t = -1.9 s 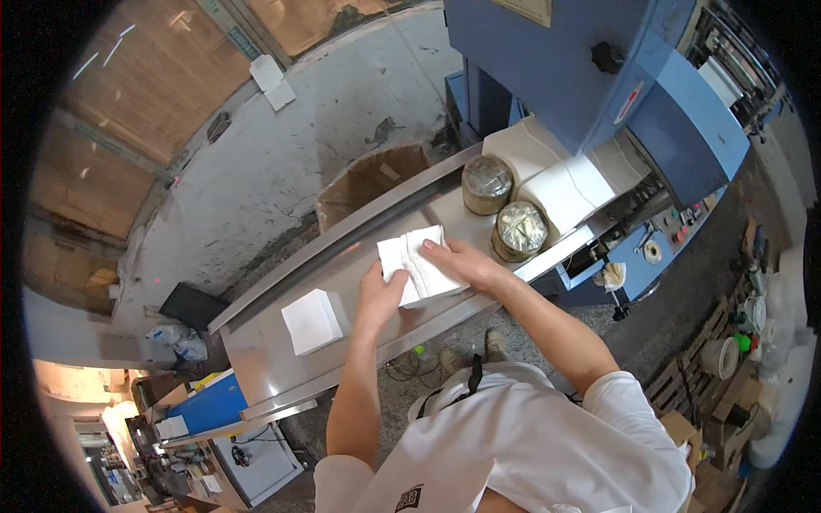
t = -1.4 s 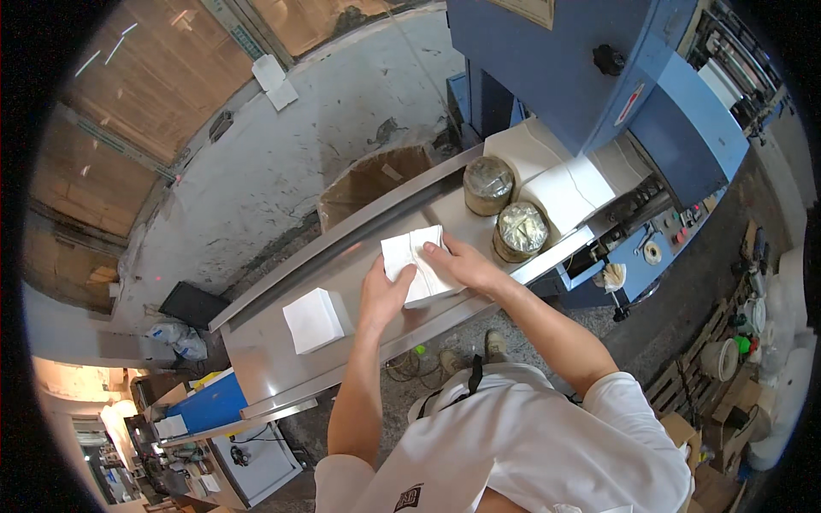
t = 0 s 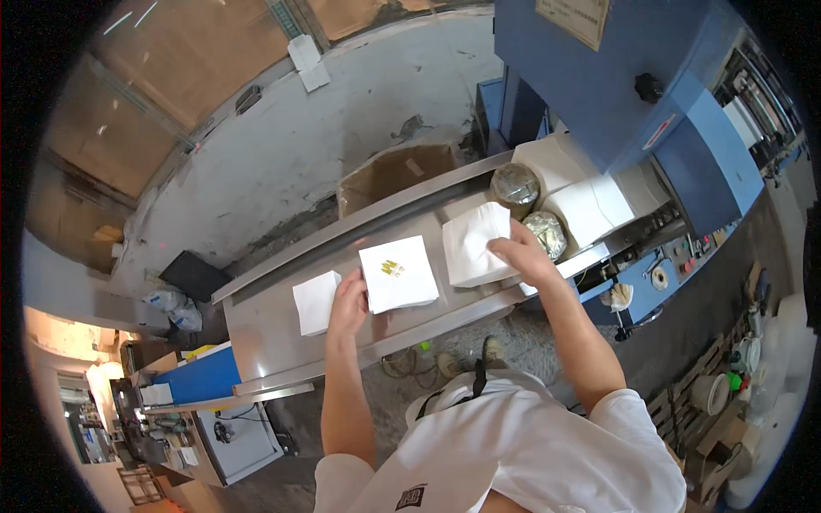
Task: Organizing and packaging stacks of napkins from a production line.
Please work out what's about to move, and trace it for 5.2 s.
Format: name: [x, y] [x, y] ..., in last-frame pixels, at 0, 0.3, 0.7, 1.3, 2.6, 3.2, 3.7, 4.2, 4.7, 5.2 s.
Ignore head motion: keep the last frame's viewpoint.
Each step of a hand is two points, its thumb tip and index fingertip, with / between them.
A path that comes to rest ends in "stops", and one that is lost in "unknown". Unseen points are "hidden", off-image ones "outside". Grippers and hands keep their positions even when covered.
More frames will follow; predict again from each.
white napkin stack with gold logo: [476, 245] [464, 250] [472, 256] [468, 261] [461, 266] [477, 299] [476, 293] [471, 283] [488, 296] [454, 267]
left hand: [370, 281]/[376, 263] [403, 267]/[388, 252] [440, 233]/[465, 244] [456, 260]/[454, 268] [429, 250]/[453, 247] [465, 288]/[469, 283] [469, 298]/[472, 285] [432, 301]/[455, 279] [442, 289]/[469, 281] [450, 269]/[448, 258]
right hand: [495, 245]/[487, 224] [483, 253]/[476, 231] [489, 225]/[467, 237] [473, 253]/[478, 240] [508, 237]/[502, 225] [494, 272]/[488, 260] [501, 277]/[498, 257] [538, 298]/[536, 289] [518, 271]/[517, 259] [492, 281]/[508, 245]

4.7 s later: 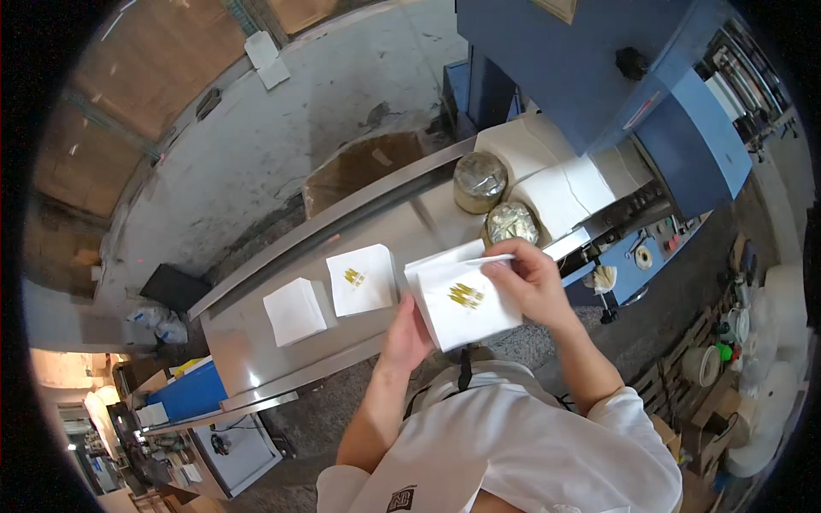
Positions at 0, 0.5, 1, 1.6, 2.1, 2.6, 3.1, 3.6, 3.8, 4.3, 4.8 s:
white napkin stack with gold logo: [362, 280] [362, 280] [362, 280] [362, 280] [364, 292] [377, 278] [300, 336] [346, 323] [326, 326] [251, 350] [252, 351]
white napkin stack with gold logo: [462, 296] [423, 268] [203, 105] [365, 278] [377, 285] [396, 266] [355, 304] [387, 289] [368, 288] [311, 317] [313, 319]
white folded napkin stack: [298, 310] [298, 310] [298, 310] [298, 310] [298, 310] [293, 313] [278, 312] [308, 305] [286, 316] [267, 332] [259, 336]
left hand: [413, 292]/[441, 279] [418, 271]/[416, 257] [230, 151]/[212, 137] [360, 279]/[355, 285] [368, 286]/[365, 281] [337, 296]/[288, 291] [295, 317]/[279, 291] [336, 307]/[324, 278] [314, 311]/[298, 287] [281, 342]/[273, 313] [277, 350]/[260, 316]
right hand: [492, 269]/[490, 257] [465, 280]/[480, 238] [490, 296]/[496, 260] [441, 290]/[445, 261] [394, 281]/[393, 262] [408, 262]/[408, 252] [363, 308]/[370, 295] [395, 294]/[401, 283] [376, 289]/[377, 280] [318, 313]/[314, 314] [312, 318]/[308, 312]

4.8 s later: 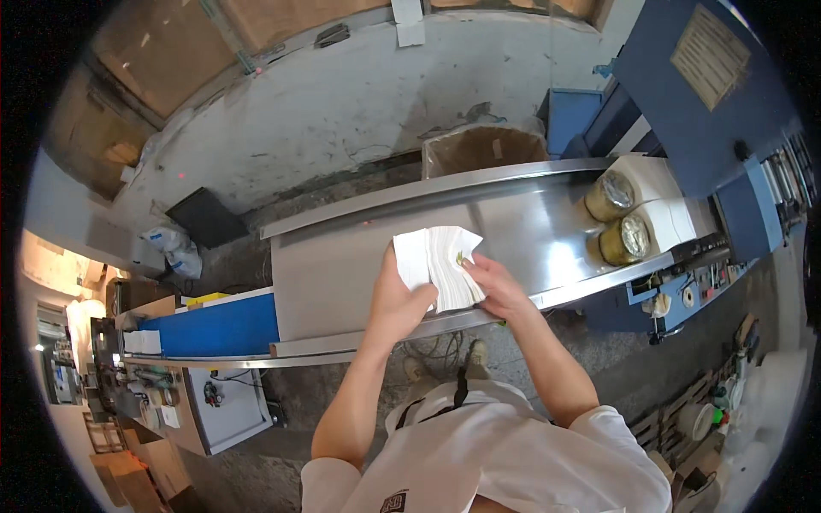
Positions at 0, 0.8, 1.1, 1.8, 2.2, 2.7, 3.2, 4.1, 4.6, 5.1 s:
white napkin stack with gold logo: [448, 268] [478, 243] [476, 245] [454, 283] [468, 264] [465, 242] [498, 224] [501, 228] [475, 248] [476, 237]
white napkin stack with gold logo: [463, 265] [501, 245] [495, 248] [480, 271] [489, 259] [486, 240] [502, 219] [504, 224] [475, 243] [475, 235]
white folded napkin stack: [414, 263] [406, 237] [430, 246] [410, 302] [428, 267] [421, 244] [436, 274] [419, 282] [387, 257] [427, 306]
left hand: [434, 283]/[420, 241] [420, 281]/[390, 237] [440, 296]/[410, 249] [407, 278]/[427, 253] [427, 222]/[442, 241] [452, 255]/[449, 236] [417, 256]/[427, 258] [402, 267]/[411, 266] [366, 254]/[377, 250] [425, 264]/[429, 267]
right hand: [468, 262]/[453, 258] [505, 247]/[481, 242] [493, 254]/[468, 239] [491, 261]/[475, 253] [497, 252]/[480, 247] [498, 239]/[484, 233] [522, 227]/[520, 213] [527, 214]/[523, 203] [490, 227]/[486, 228] [439, 279]/[438, 242]

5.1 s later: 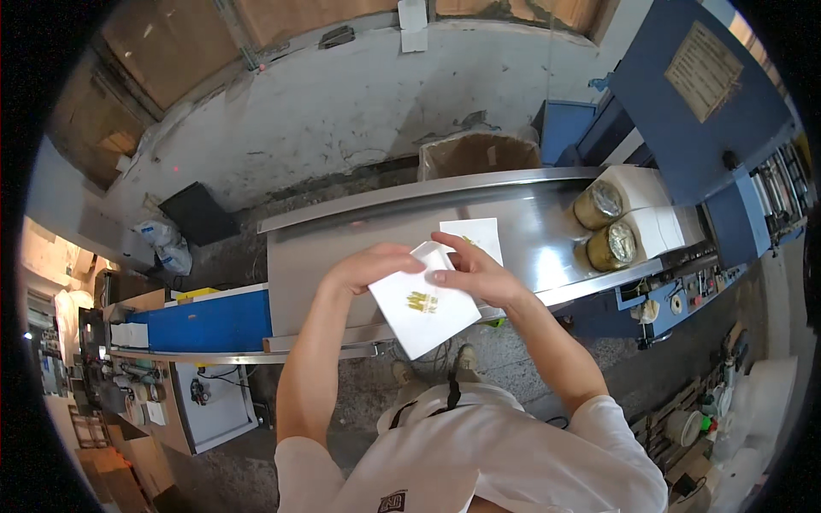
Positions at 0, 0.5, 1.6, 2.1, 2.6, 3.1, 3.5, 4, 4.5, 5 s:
white napkin stack with gold logo: [472, 240] [472, 240] [471, 251] [471, 253] [478, 252] [522, 244] [526, 242] stops
white napkin stack with gold logo: [471, 237] [471, 237] [472, 249] [472, 250] [478, 251] [529, 244] [534, 242] stops
white folded napkin stack: [423, 303] [458, 287] [470, 246] [471, 249] [477, 248] [500, 240] stops
left hand: [424, 261]/[426, 264] [456, 286]/[431, 262] [452, 232]/[452, 244] [455, 239]/[452, 244] [448, 226]/[452, 244] [511, 245]/[503, 233] [473, 242]/[472, 243] [504, 292]/[493, 247] [502, 231]/[498, 233] [497, 228]/[488, 227]
right hand: [438, 275]/[436, 241] [486, 269]/[488, 250] [495, 239]/[500, 224] [498, 242]/[501, 229] [498, 242]/[501, 231] [535, 246]/[538, 235] [547, 260]/[542, 246] [529, 279]/[545, 233] [526, 232]/[538, 223] [537, 227]/[541, 226]

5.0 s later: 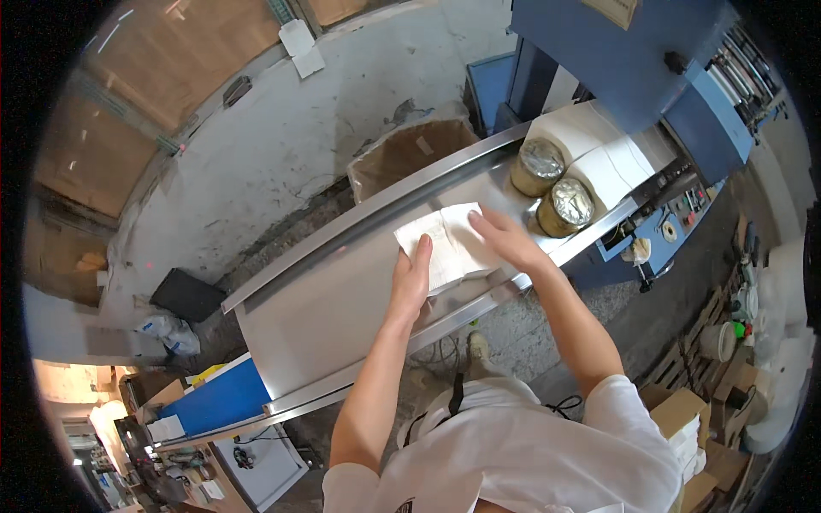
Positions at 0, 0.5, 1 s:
white napkin stack with gold logo: [466, 237] [431, 263] [434, 286]
white napkin stack with gold logo: [472, 235] [429, 259] [429, 284]
white folded napkin stack: [430, 253] [424, 256] [422, 282]
left hand: [426, 239]/[424, 236] [393, 265]/[419, 252] [395, 299]/[415, 278]
right hand: [466, 225]/[479, 215] [440, 260]/[430, 240] [456, 247]/[439, 255]

